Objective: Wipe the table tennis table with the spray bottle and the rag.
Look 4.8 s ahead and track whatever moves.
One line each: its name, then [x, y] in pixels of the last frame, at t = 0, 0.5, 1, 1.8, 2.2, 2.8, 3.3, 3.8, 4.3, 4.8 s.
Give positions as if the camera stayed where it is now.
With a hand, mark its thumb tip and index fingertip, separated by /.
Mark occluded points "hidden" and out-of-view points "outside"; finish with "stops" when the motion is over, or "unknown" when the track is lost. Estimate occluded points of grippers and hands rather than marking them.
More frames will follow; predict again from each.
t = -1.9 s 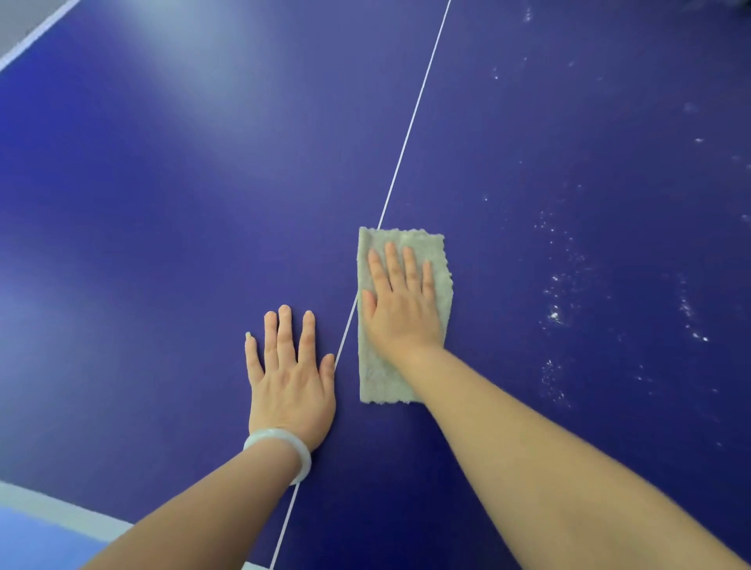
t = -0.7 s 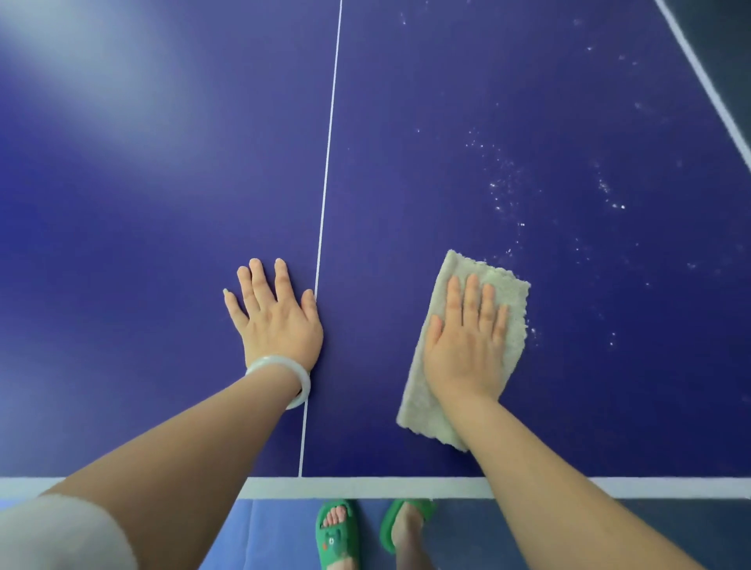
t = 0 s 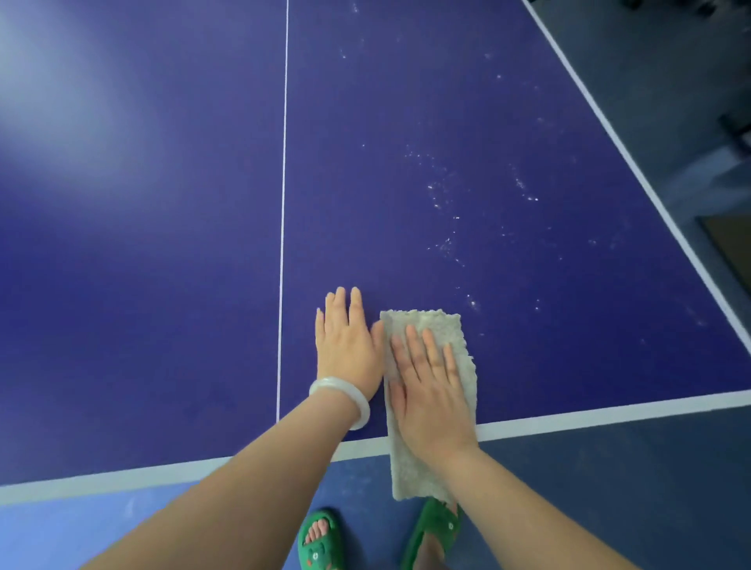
grey-green rag: [429, 402] [473, 383] [472, 337] [504, 286] [467, 321] [518, 362] [574, 363] [632, 368] [652, 359] [618, 311]
left hand: [373, 317]/[350, 286] [396, 332]/[357, 308] [396, 327]/[358, 303] [396, 327]/[359, 301] [398, 327]/[360, 301] [399, 329]/[360, 303] [412, 330]/[385, 306] [527, 309]/[484, 284] [513, 309]/[478, 288] [516, 309]/[477, 288]
right hand: [397, 377]/[401, 337] [441, 373]/[426, 336] [440, 316]/[432, 284] [481, 264]/[477, 234] [440, 299]/[439, 264] [489, 340]/[484, 304] [549, 334]/[551, 300] [598, 353]/[588, 315] [618, 342]/[605, 307] [593, 296]/[575, 266]

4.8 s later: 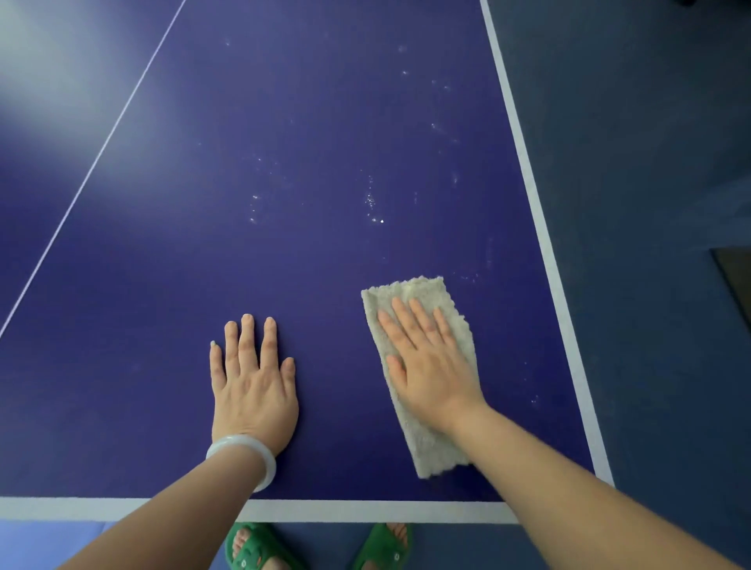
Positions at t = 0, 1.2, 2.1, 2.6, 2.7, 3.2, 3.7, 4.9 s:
grey-green rag: [425, 374] [544, 433] [540, 292] [563, 367] [550, 312] [528, 405] [512, 310] [548, 411]
left hand: [284, 357]/[261, 324] [359, 339]/[329, 303] [354, 340]/[327, 309] [357, 342]/[328, 311] [357, 342]/[328, 311] [356, 343]/[327, 314] [356, 340]/[327, 312] [355, 340]/[328, 307]
right hand: [396, 351]/[390, 310] [513, 405]/[503, 362] [521, 262]/[523, 233] [543, 331]/[550, 294] [531, 280]/[536, 250] [495, 371]/[499, 331] [494, 277]/[506, 248] [517, 376]/[522, 334]

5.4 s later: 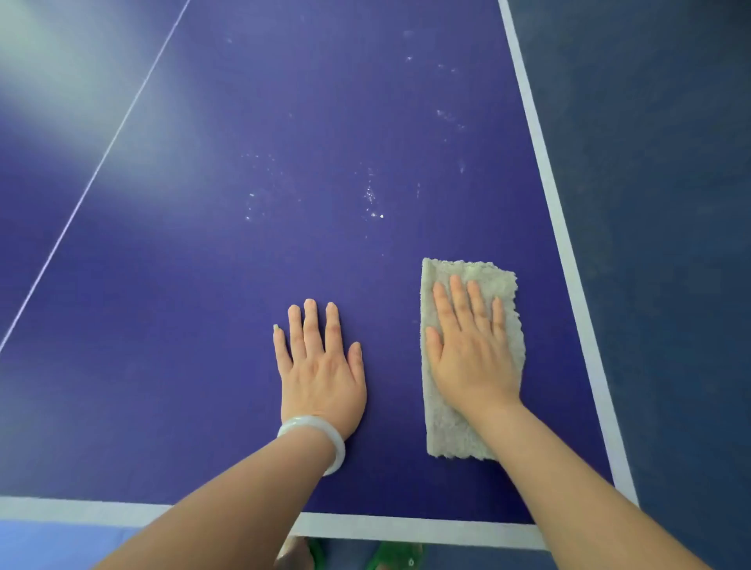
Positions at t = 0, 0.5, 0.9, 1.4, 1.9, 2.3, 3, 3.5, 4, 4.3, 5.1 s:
grey-green rag: [471, 358] [417, 331] [406, 278] [282, 291] [248, 266] [226, 247] [148, 180] [217, 206] [247, 249] [330, 222] [353, 280]
left hand: [351, 342]/[325, 310] [346, 350]/[332, 321] [172, 267]/[148, 247] [148, 254]/[132, 236] [157, 261]/[139, 247] [158, 259]/[143, 246] [161, 260]/[145, 244] [156, 261]/[144, 248] [157, 261]/[140, 246] [157, 260]/[139, 244] [210, 301]/[200, 279]
right hand: [438, 325]/[449, 285] [388, 297]/[414, 263] [384, 246]/[412, 214] [252, 265]/[276, 233] [217, 253]/[215, 219] [193, 235]/[191, 206] [106, 170]/[98, 155] [190, 185]/[201, 155] [217, 237]/[219, 206] [310, 194]/[331, 168] [325, 253]/[343, 220]

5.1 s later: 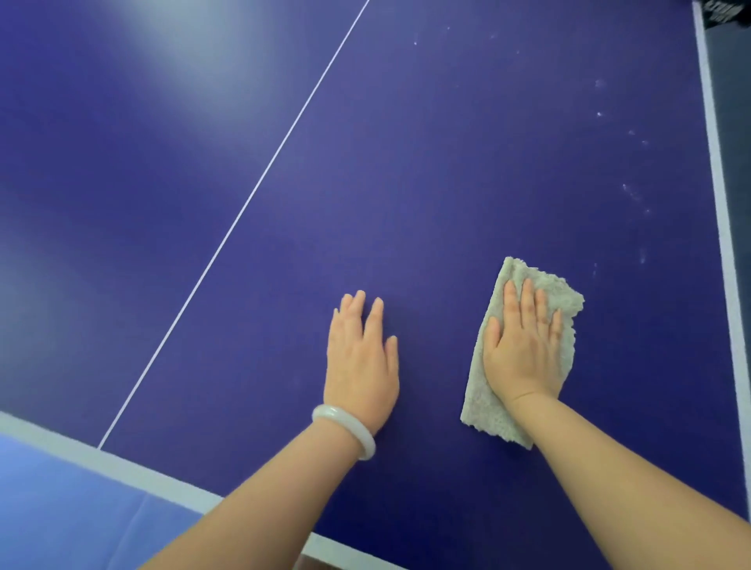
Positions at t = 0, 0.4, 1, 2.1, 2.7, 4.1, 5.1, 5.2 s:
grey-green rag: [520, 353] [528, 395] [373, 357] [607, 551] [624, 520] [693, 379] [625, 287] [661, 309]
left hand: [385, 337]/[372, 308] [314, 398]/[278, 365] [257, 409]/[235, 367] [464, 420]/[412, 385] [466, 418]/[412, 384] [561, 406]/[497, 402] [554, 407]/[494, 402] [545, 407]/[493, 402]
right hand: [501, 318]/[518, 283] [498, 367]/[501, 321] [337, 345]/[323, 308] [561, 510]/[549, 452] [578, 514]/[555, 461] [659, 397]/[625, 360] [598, 278]/[580, 243] [635, 288]/[628, 249]

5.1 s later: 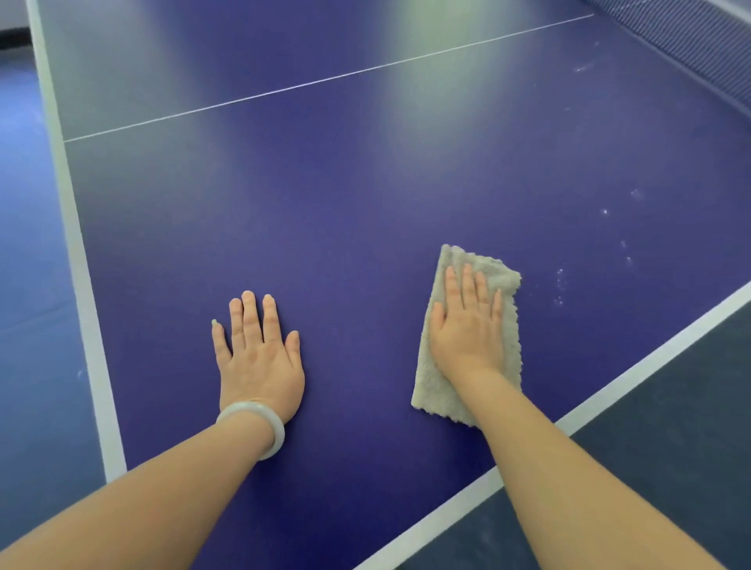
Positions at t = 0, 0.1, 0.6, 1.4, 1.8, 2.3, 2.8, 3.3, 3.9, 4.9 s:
grey-green rag: [468, 336] [480, 375] [469, 442] [449, 431] [487, 398] [544, 362] [599, 309] [563, 283] [593, 299] [636, 321]
left hand: [289, 332]/[260, 297] [288, 332]/[260, 297] [287, 333]/[258, 299] [286, 334]/[259, 300] [288, 333]/[258, 299] [362, 339]/[343, 315] [479, 334]/[433, 313] [475, 331]/[434, 308] [482, 329]/[439, 302] [538, 286]/[503, 265]
right hand: [445, 304]/[457, 269] [466, 333]/[491, 300] [448, 402]/[470, 359] [410, 410]/[402, 361] [453, 363]/[460, 320] [502, 340]/[497, 299] [559, 293]/[550, 257] [528, 275]/[508, 244] [561, 283]/[548, 250] [597, 308]/[584, 269]

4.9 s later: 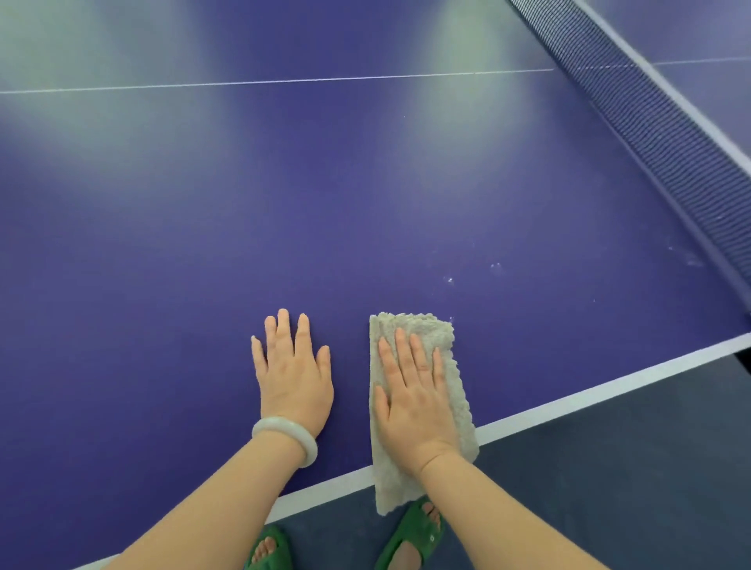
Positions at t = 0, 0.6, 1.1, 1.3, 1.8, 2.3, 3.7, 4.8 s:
grey-green rag: [418, 408] [447, 359] [467, 341] [478, 321] [465, 359] [542, 344] [576, 298] [701, 334]
left hand: [321, 345]/[298, 314] [349, 332]/[300, 310] [350, 330]/[302, 307] [351, 329]/[303, 309] [352, 329]/[303, 309] [350, 331]/[303, 312] [483, 308]/[447, 287] [574, 285]/[540, 260]
right hand: [383, 383]/[389, 337] [404, 344]/[397, 304] [434, 318]/[436, 281] [446, 307]/[433, 274] [427, 341]/[418, 305] [514, 319]/[513, 285] [547, 282]/[536, 249] [684, 313]/[706, 295]

